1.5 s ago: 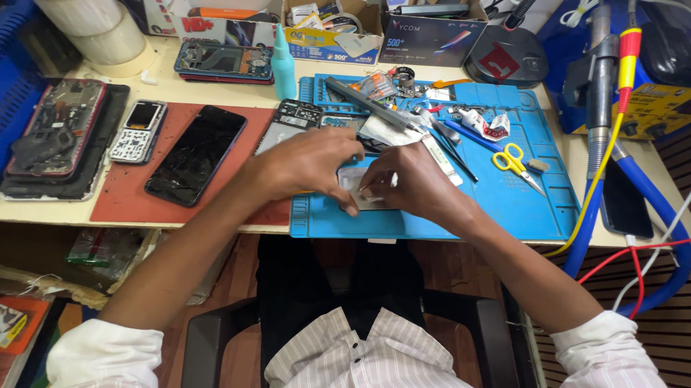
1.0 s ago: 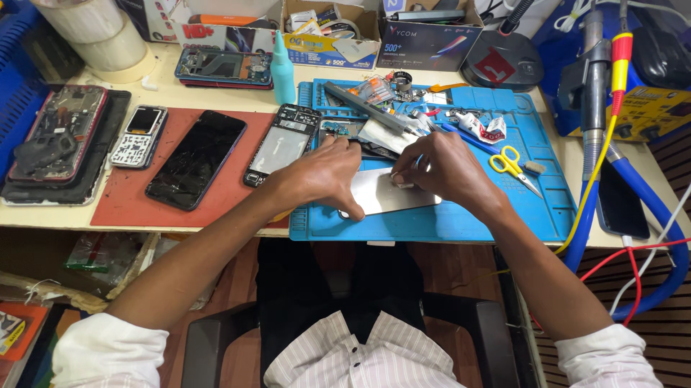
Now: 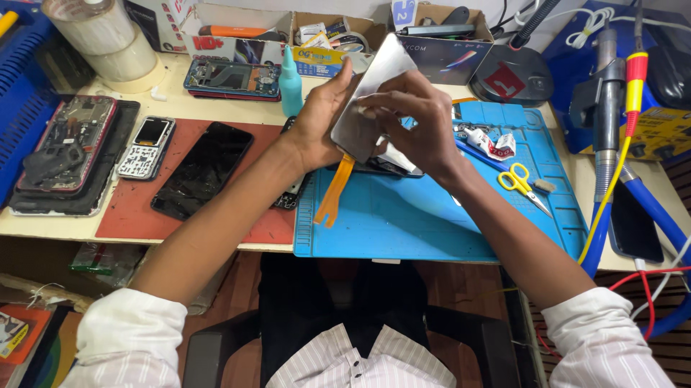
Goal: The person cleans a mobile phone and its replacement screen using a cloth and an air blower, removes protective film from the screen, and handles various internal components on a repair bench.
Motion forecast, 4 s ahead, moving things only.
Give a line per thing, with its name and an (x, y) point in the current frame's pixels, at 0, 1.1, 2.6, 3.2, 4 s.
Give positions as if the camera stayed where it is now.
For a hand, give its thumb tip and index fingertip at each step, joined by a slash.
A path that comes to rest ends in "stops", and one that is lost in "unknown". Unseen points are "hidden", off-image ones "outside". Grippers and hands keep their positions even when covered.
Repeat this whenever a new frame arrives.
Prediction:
phone screen with orange flex cable: (374, 99) (360, 117) (366, 131) (364, 131) (364, 125)
left hand: (344, 57)/(389, 78) (346, 83)/(382, 93) (352, 94)/(385, 110) (350, 94)/(385, 114) (356, 97)/(387, 109)
right hand: (375, 110)/(362, 99) (365, 134)/(357, 119) (357, 152)/(352, 144) (350, 165)/(343, 156) (349, 170)/(344, 165)

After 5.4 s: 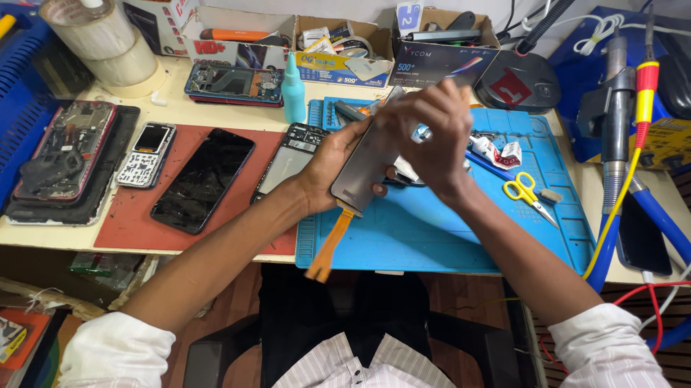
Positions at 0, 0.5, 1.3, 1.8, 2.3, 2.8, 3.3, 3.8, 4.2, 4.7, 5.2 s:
phone screen with orange flex cable: (370, 151) (372, 152) (368, 156) (369, 159) (375, 160) (374, 160) (366, 158) (348, 143) (359, 154) (353, 152) (349, 146)
left hand: (364, 118)/(392, 135) (366, 116)/(391, 136) (362, 115)/(396, 130) (336, 108)/(381, 105) (344, 119)/(389, 119) (343, 111)/(387, 113) (328, 108)/(387, 111) (311, 78)/(371, 98) (329, 92)/(382, 111) (323, 85)/(379, 99) (315, 82)/(370, 99)
right hand: (382, 126)/(386, 117) (387, 134)/(391, 131) (393, 117)/(392, 109) (365, 127)/(369, 120) (383, 102)/(388, 100) (377, 113)/(381, 107) (388, 103)/(390, 95) (374, 146)/(369, 139) (375, 155)/(361, 150) (371, 179)/(356, 177) (372, 183)/(363, 176)

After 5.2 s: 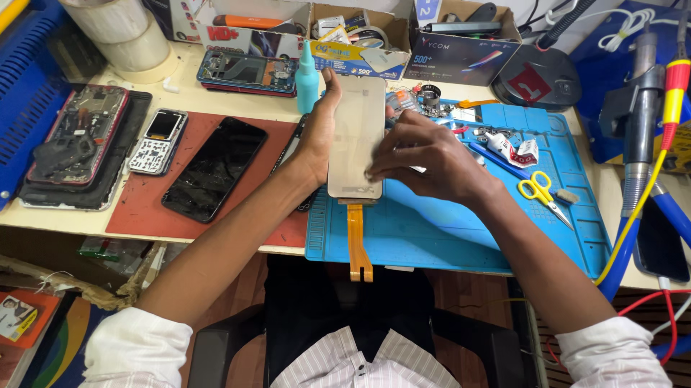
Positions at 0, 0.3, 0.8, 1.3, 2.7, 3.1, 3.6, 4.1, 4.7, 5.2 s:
phone screen with orange flex cable: (357, 137) (360, 143) (345, 128) (328, 119) (329, 121) (354, 138) (384, 158) (383, 161) (362, 155) (371, 163)
left hand: (324, 69)/(380, 88) (329, 76)/(383, 97) (293, 67)/(354, 80) (266, 73)/(331, 75) (264, 77)/(327, 60) (301, 86)/(363, 77) (343, 101)/(392, 108) (348, 104)/(399, 113) (329, 97)/(378, 100) (348, 103)/(389, 116)
right hand: (381, 175)/(373, 168) (377, 138)/(374, 132) (373, 162)/(368, 151) (364, 161)/(361, 152) (365, 152)/(359, 143) (363, 147)/(359, 137) (371, 128)/(367, 118) (394, 101)/(395, 92) (382, 81)/(374, 64) (306, 88)/(306, 62)

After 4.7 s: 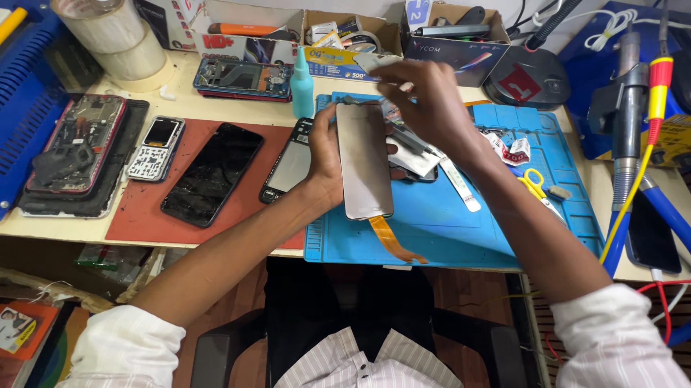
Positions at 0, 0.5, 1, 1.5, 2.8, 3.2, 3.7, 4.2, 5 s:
teal squeeze bottle: (302, 88) (311, 83) (412, 75) (414, 109) (440, 118) (453, 89) (388, 56) (307, 81) (305, 83)
left hand: (331, 103)/(379, 106) (350, 109)/(390, 122) (342, 105)/(382, 107) (343, 110)/(383, 95) (340, 111)/(377, 97) (338, 109)/(375, 96) (341, 116)/(382, 111) stops
right hand: (383, 88)/(375, 72) (310, 95)/(309, 70) (399, 82)/(401, 44) (408, 116)/(413, 93) (426, 133)/(427, 101) (454, 99)/(452, 77) (378, 73)/(388, 48) (312, 97)/(316, 69) (418, 141)/(420, 129)

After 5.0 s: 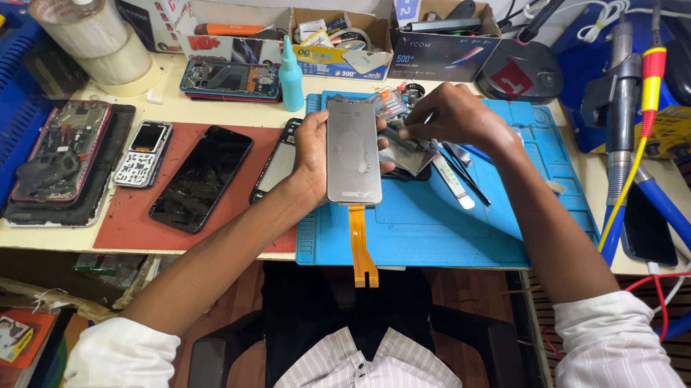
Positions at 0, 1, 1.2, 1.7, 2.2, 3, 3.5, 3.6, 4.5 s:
small white cloth: (404, 135) (347, 158) (357, 114) (363, 114) (366, 104) (368, 102) (346, 127) (327, 172) (339, 146)
left hand: (329, 109)/(372, 108) (321, 107)/(369, 107) (325, 110)/(369, 111) (342, 103)/(383, 110) (345, 101)/(387, 116) (341, 98)/(388, 113) (340, 101)/(384, 112) (341, 103)/(386, 104) (343, 99)/(386, 91)
right hand: (408, 135)/(410, 123) (388, 216)/(351, 155) (380, 186)/(357, 112) (385, 208)/(354, 127) (375, 200)/(354, 129) (370, 200)/(355, 130) (365, 219)/(344, 144) (366, 256)/(332, 187) (376, 242)/(345, 162)

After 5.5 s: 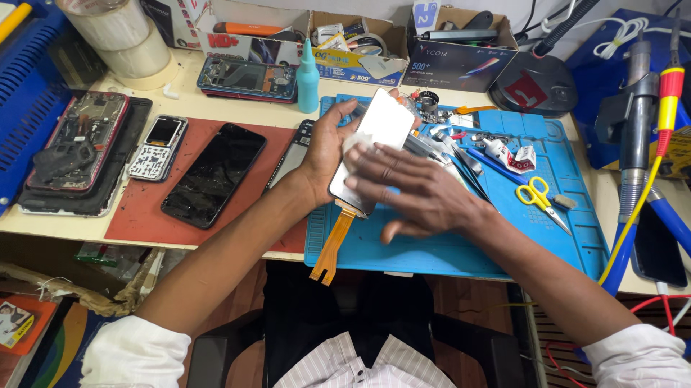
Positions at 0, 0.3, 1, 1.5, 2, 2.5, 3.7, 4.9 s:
phone screen with orange flex cable: (371, 150) (375, 153) (374, 144) (376, 146) (371, 155) (375, 159) (368, 142) (356, 122)
small white cloth: (357, 147) (359, 147) (348, 164) (340, 170) (386, 104) (396, 91) (408, 88) (359, 157)
left hand: (351, 100)/(393, 114) (357, 108)/(398, 111) (364, 105)/(405, 110) (353, 90)/(407, 96) (340, 90)/(400, 106) (361, 97)/(406, 114) (359, 92)/(397, 95) (327, 79)/(383, 82)
right hand: (383, 249)/(348, 181) (381, 249)/(348, 185) (377, 262)/(344, 200) (376, 269)/(338, 217) (388, 211)/(364, 146) (391, 199)/(372, 122) (389, 194)/(382, 117) (388, 188)/(362, 175)

